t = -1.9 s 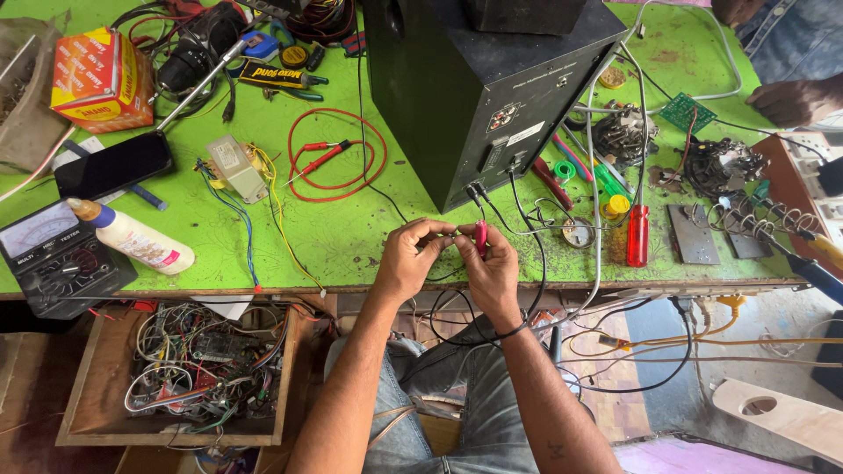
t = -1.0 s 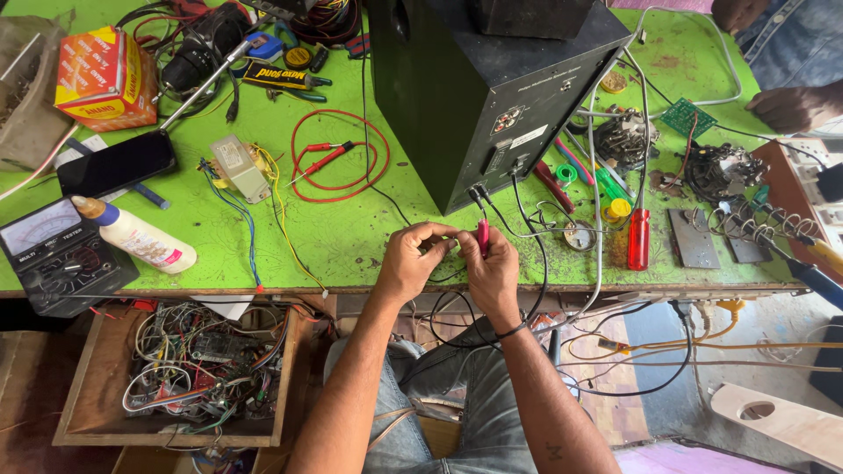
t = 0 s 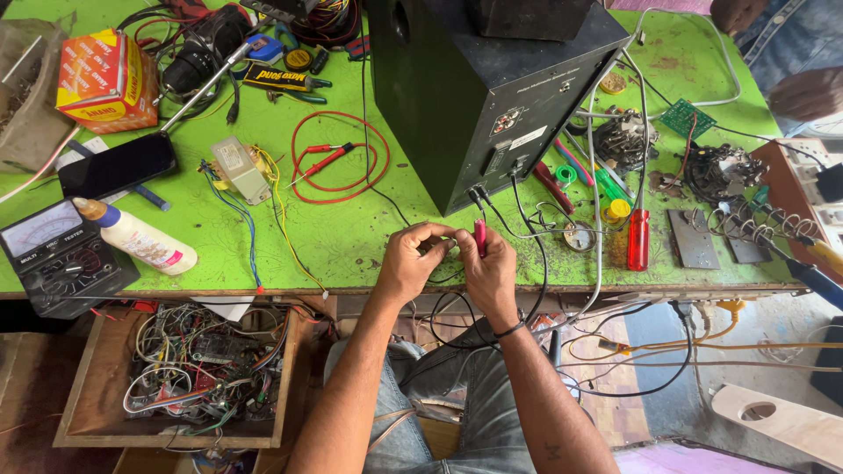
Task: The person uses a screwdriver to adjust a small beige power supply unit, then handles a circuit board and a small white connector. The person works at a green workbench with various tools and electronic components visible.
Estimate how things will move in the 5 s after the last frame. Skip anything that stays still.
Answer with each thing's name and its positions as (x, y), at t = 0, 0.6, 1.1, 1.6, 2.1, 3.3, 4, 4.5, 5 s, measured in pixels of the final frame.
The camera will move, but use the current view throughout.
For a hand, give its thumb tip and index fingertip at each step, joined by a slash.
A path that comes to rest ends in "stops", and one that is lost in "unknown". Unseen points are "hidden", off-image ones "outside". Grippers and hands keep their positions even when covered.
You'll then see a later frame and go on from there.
right hand: (458, 234)/(464, 247) (452, 236)/(465, 248) (446, 252)/(454, 254) (450, 253)/(453, 251) (449, 250)/(453, 249) (454, 241)/(459, 244) stops

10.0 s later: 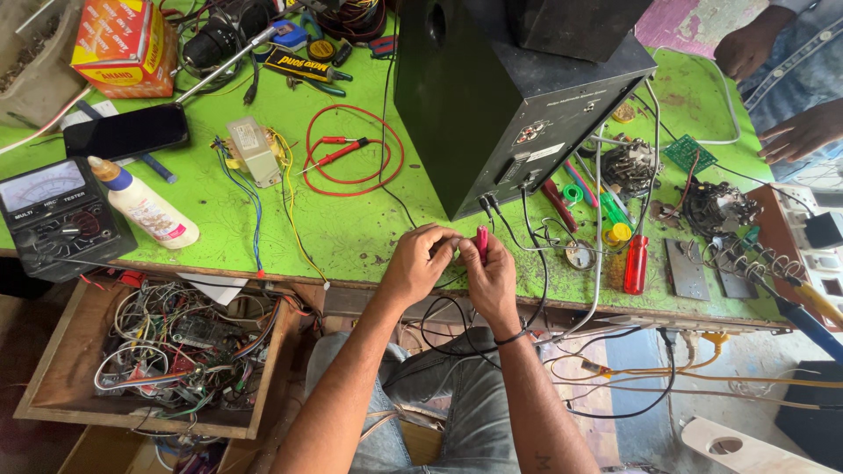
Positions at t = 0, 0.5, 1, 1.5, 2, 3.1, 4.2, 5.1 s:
left hand: (456, 242)/(457, 235) (451, 240)/(453, 231) (452, 240)/(455, 234) (450, 241)/(452, 236) (442, 229)/(445, 234) (447, 234)/(445, 237) (455, 244)/(456, 239) (449, 245)/(451, 241)

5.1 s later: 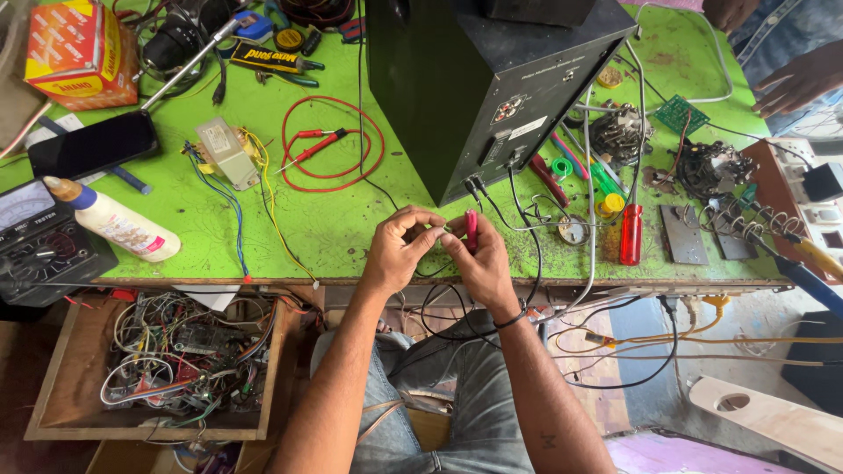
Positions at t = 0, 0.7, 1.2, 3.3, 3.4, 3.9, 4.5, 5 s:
pink-handled cutter tool: (472, 229) (476, 228) (475, 228) (698, 158) (752, 118) (566, 204) (590, 161) (579, 153)
left hand: (440, 230)/(441, 225) (445, 229)/(447, 220) (443, 232)/(450, 222) (417, 217)/(423, 209) (416, 216)/(422, 209) (415, 215)/(421, 209) (418, 214)/(424, 210) (423, 218)/(417, 235)
right hand: (446, 236)/(454, 230) (449, 233)/(454, 227) (452, 233)/(456, 233) (678, 152)/(670, 161) (734, 119)/(739, 127) (575, 217)/(578, 200) (602, 170)/(609, 169) (461, 228)/(464, 226)

